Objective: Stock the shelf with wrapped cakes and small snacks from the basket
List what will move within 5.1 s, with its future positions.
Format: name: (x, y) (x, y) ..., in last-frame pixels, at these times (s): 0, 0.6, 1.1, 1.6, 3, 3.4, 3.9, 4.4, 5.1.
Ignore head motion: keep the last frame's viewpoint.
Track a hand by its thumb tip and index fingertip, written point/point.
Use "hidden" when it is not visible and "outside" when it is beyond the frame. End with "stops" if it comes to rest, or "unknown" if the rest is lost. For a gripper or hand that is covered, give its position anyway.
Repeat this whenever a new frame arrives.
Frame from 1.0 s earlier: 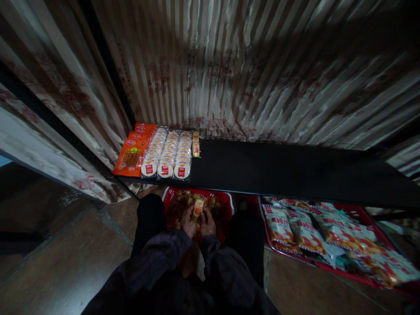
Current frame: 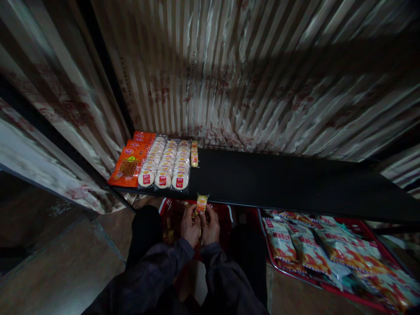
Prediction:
small yellow-orange wrapped snack: (201, 204) (203, 191) (202, 180) (200, 174) (197, 165) stops
left hand: (197, 216)/(198, 206) (197, 205)/(199, 193) (198, 194)/(199, 185) (201, 184)/(200, 179) (201, 177)/(199, 171) stops
right hand: (202, 212)/(204, 206) (203, 199)/(205, 193) (202, 187)/(205, 182) (202, 182)/(204, 175) (198, 173)/(199, 168) stops

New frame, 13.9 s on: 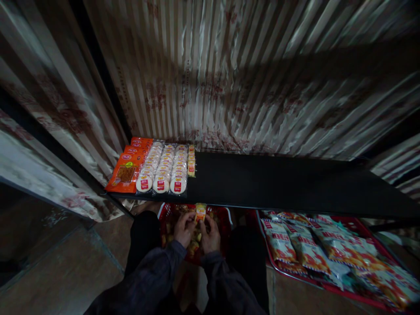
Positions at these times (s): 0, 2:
small yellow-orange wrapped snack: (200, 213) (194, 174)
left hand: (193, 223)/(197, 215) (197, 186)/(197, 179)
right hand: (201, 220)/(202, 216) (196, 180)/(197, 176)

